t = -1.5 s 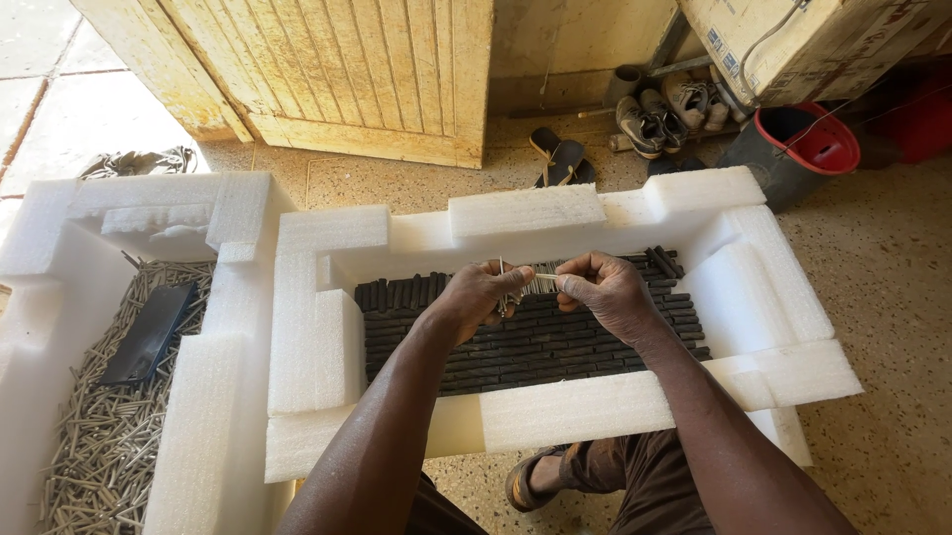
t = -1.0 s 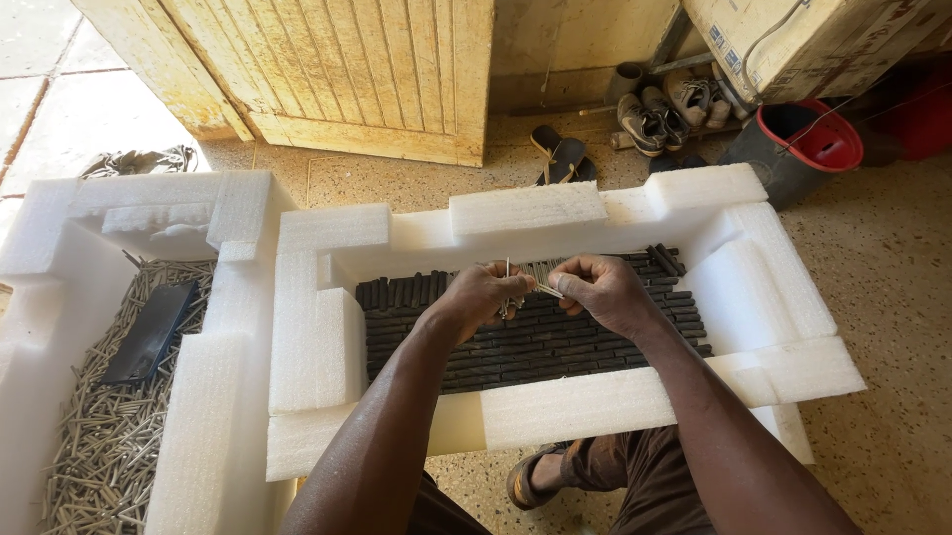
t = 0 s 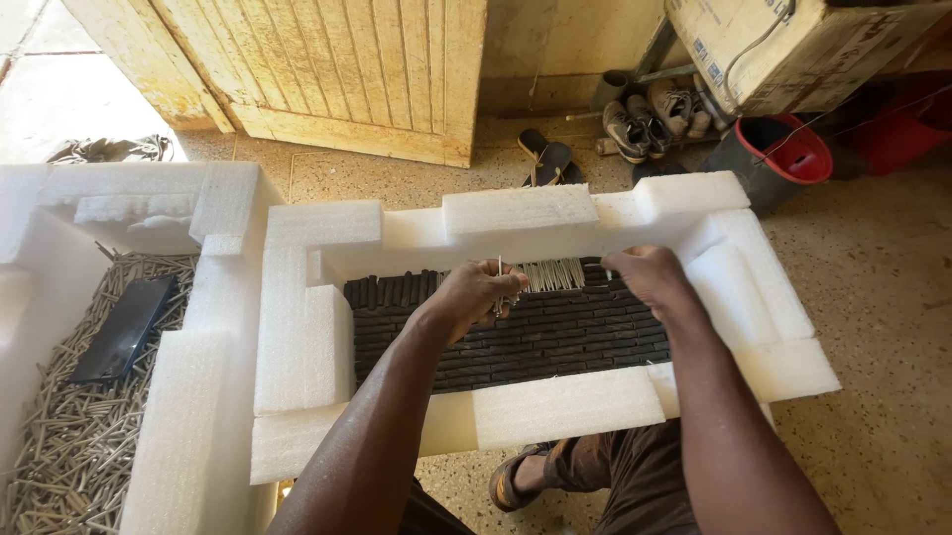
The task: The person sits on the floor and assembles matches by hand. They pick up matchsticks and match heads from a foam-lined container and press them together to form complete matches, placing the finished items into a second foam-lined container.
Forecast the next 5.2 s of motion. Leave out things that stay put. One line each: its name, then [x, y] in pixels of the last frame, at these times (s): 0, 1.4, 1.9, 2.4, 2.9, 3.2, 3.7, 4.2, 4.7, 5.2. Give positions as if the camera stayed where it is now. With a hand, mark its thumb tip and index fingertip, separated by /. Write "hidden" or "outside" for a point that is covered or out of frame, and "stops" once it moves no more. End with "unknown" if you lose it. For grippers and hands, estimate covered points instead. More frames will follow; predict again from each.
thin pale stick: [608, 272] [586, 272] stops
left hand: [520, 278]/[518, 283] [520, 279]/[516, 285] [520, 280]/[516, 285] [507, 260]/[516, 282] [505, 259]/[516, 283] [504, 256]/[515, 281] [505, 257]/[515, 282] [505, 259]/[516, 283] [503, 256]/[515, 281] [493, 239]/[516, 276]
right hand: [604, 261]/[620, 260] [580, 261]/[602, 256] [582, 265]/[613, 260] [581, 270]/[595, 261] [586, 267]/[589, 254] [583, 262]/[594, 256] [593, 263]/[601, 261] [597, 258]/[602, 258] [593, 257]/[599, 256] [581, 244]/[582, 244]

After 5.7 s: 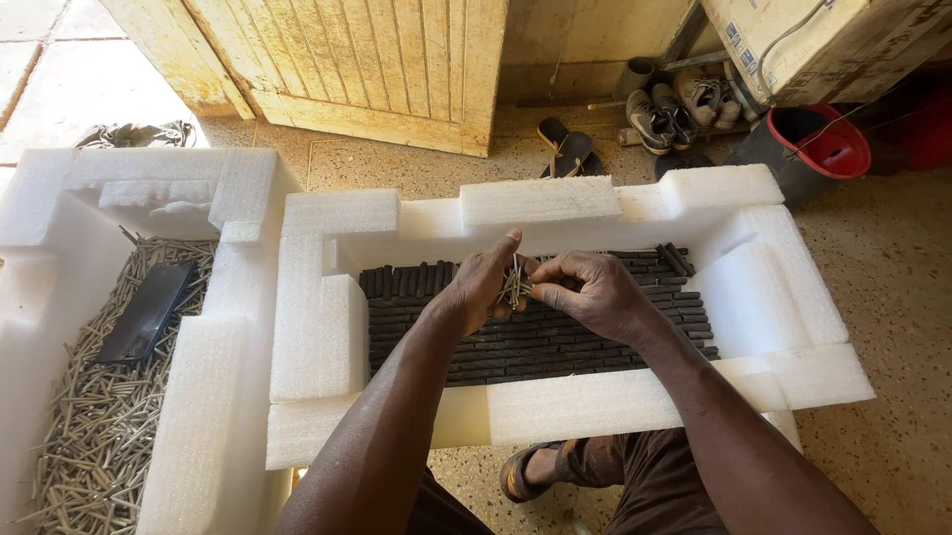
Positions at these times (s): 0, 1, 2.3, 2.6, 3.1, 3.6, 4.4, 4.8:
bunch of thin pale sticks: [515, 285] [527, 309] [521, 292] [521, 288] [522, 289] [505, 282] stops
thin pale stick: hidden [542, 281] [559, 268] [555, 280] [590, 271] [619, 263] stops
left hand: [516, 229]/[535, 271] [544, 286]/[554, 305] [544, 256]/[541, 279] [547, 258]/[541, 276] [551, 264]/[547, 280] [529, 251]/[529, 268] stops
right hand: [534, 284]/[529, 276] [553, 274]/[549, 276] [572, 274]/[571, 267] [561, 281]/[561, 279] [577, 290]/[576, 292] [613, 261]/[633, 261] [612, 254]/[624, 249] [614, 257]/[621, 253]

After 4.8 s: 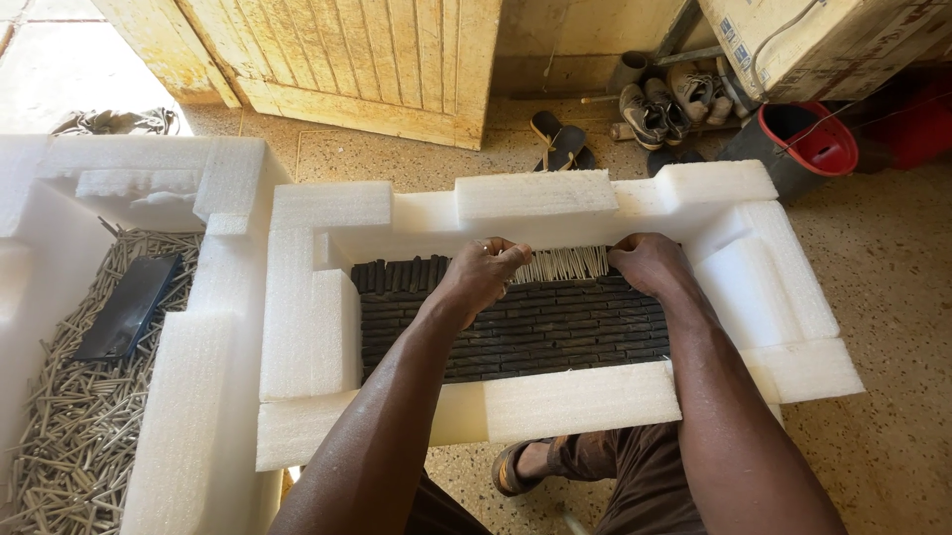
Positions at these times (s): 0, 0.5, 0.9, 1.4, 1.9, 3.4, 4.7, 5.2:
bunch of thin pale sticks: [497, 276] [502, 279] [507, 280] [509, 281] [512, 285] [516, 285] [508, 282] [506, 280]
thin pale stick: hidden hidden hidden hidden [533, 268] [531, 274] [548, 250] [548, 250]
left hand: [525, 245]/[527, 261] [517, 237]/[524, 260] [504, 224]/[529, 261] [517, 234]/[528, 269] [520, 252]/[529, 268] [525, 253]/[533, 266] [526, 250]/[531, 257] [518, 231]/[541, 242]
right hand: [608, 253]/[615, 248] [606, 249]/[610, 244] [584, 242]/[580, 238] [522, 283]/[517, 270] [549, 267]/[540, 258] [543, 272]/[538, 266] [571, 254]/[570, 247] [570, 255]/[572, 248]

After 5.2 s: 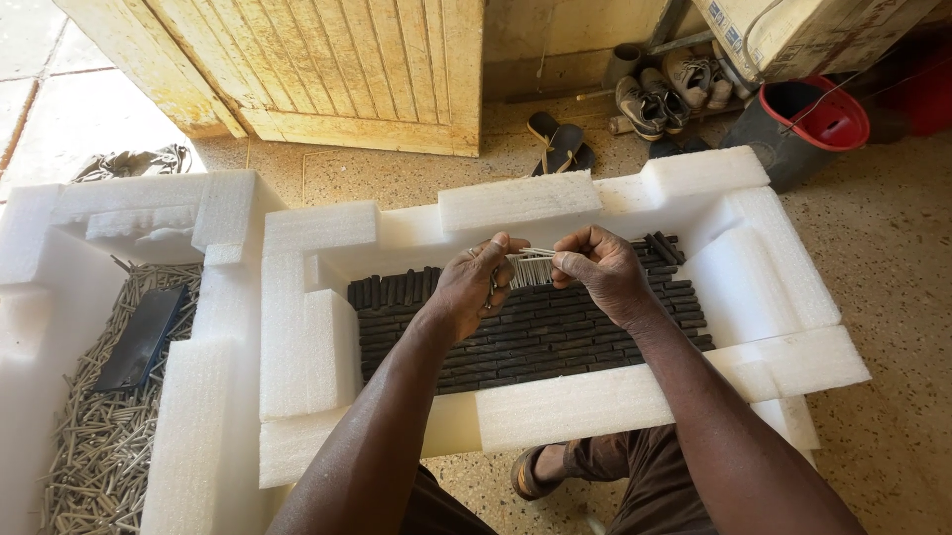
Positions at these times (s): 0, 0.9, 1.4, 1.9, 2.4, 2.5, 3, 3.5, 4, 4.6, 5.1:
thin pale stick: [534, 254] [529, 268] [533, 286] [539, 292] [607, 254] [607, 256] [599, 259] [602, 259] [602, 259] [604, 259] hidden
left hand: [502, 238]/[526, 246] [514, 248]/[529, 255] [527, 256]/[533, 264] [533, 257]/[539, 263] [516, 252]/[524, 250] [516, 252]/[525, 249] [514, 253]/[523, 245] [516, 254]/[524, 245] [518, 255]/[524, 245] [512, 248]/[521, 246] [492, 234]/[525, 268]
right hand: [557, 258]/[559, 250] [539, 271]/[531, 268] [533, 279]/[523, 285] [536, 285]/[531, 289] [598, 253]/[614, 248] [598, 255]/[615, 250] [589, 239]/[613, 241] [596, 256]/[615, 248] [595, 255]/[612, 248] [598, 253]/[611, 244] [549, 259]/[548, 256]

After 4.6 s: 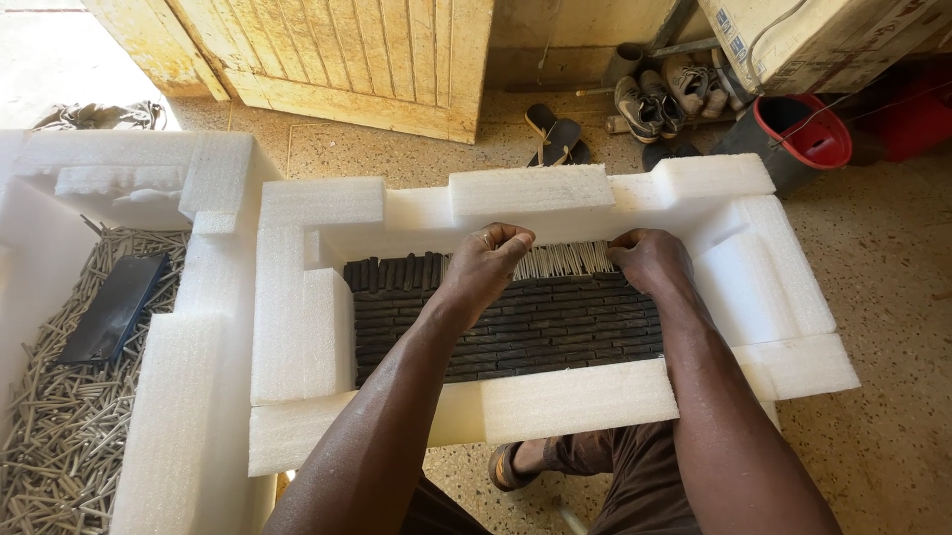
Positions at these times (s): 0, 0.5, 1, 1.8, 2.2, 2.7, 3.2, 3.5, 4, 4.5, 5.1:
bunch of thin pale sticks: hidden [508, 282] [512, 301] [516, 293] [503, 283] [502, 293] [501, 292] [507, 288] hidden hidden hidden
thin pale stick: hidden hidden hidden [536, 269] [532, 302] [520, 311] [537, 271] [544, 261] [548, 256] [555, 246] hidden
left hand: [526, 238]/[534, 236] [505, 222]/[535, 259] [507, 216]/[555, 270] [506, 214]/[550, 271] [491, 202]/[537, 255] [515, 214]/[544, 269] [520, 242]/[530, 277] [530, 244]/[537, 268] [517, 240]/[527, 251] stops
right hand: [606, 249]/[617, 241] [563, 251]/[561, 248] [507, 270]/[514, 260] [543, 246]/[541, 246] [530, 284]/[522, 271] [513, 287]/[505, 284] [552, 252]/[546, 250] [560, 253]/[559, 246] [573, 252]/[568, 244] [580, 235]/[576, 234] [557, 263]/[561, 267]

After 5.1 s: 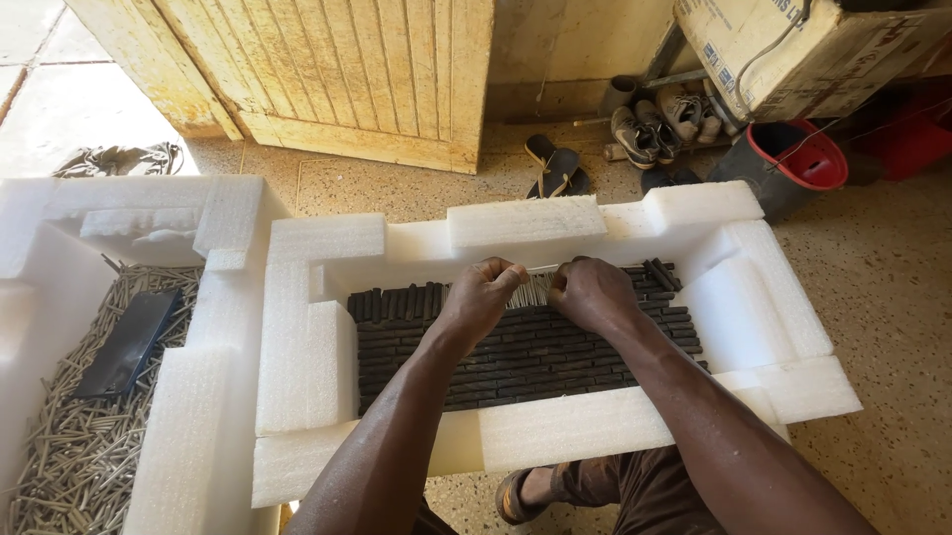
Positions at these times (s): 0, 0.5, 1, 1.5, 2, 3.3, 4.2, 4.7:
thin pale stick: [541, 269] [542, 269] [542, 270] [540, 274] [539, 290] [612, 282] [611, 281] hidden
left hand: [520, 266]/[529, 281] [520, 268]/[529, 280] [522, 268]/[529, 281] [523, 270]/[530, 283] [526, 278]/[535, 294] [532, 278]/[535, 292] [533, 269]/[535, 290] [501, 247]/[532, 285]
right hand: [553, 290]/[558, 294] [548, 285]/[559, 295] [609, 274]/[630, 275] [605, 276]/[619, 275] [546, 291]/[543, 285] [604, 271]/[627, 277] [603, 277]/[618, 269] [537, 302]/[536, 292]

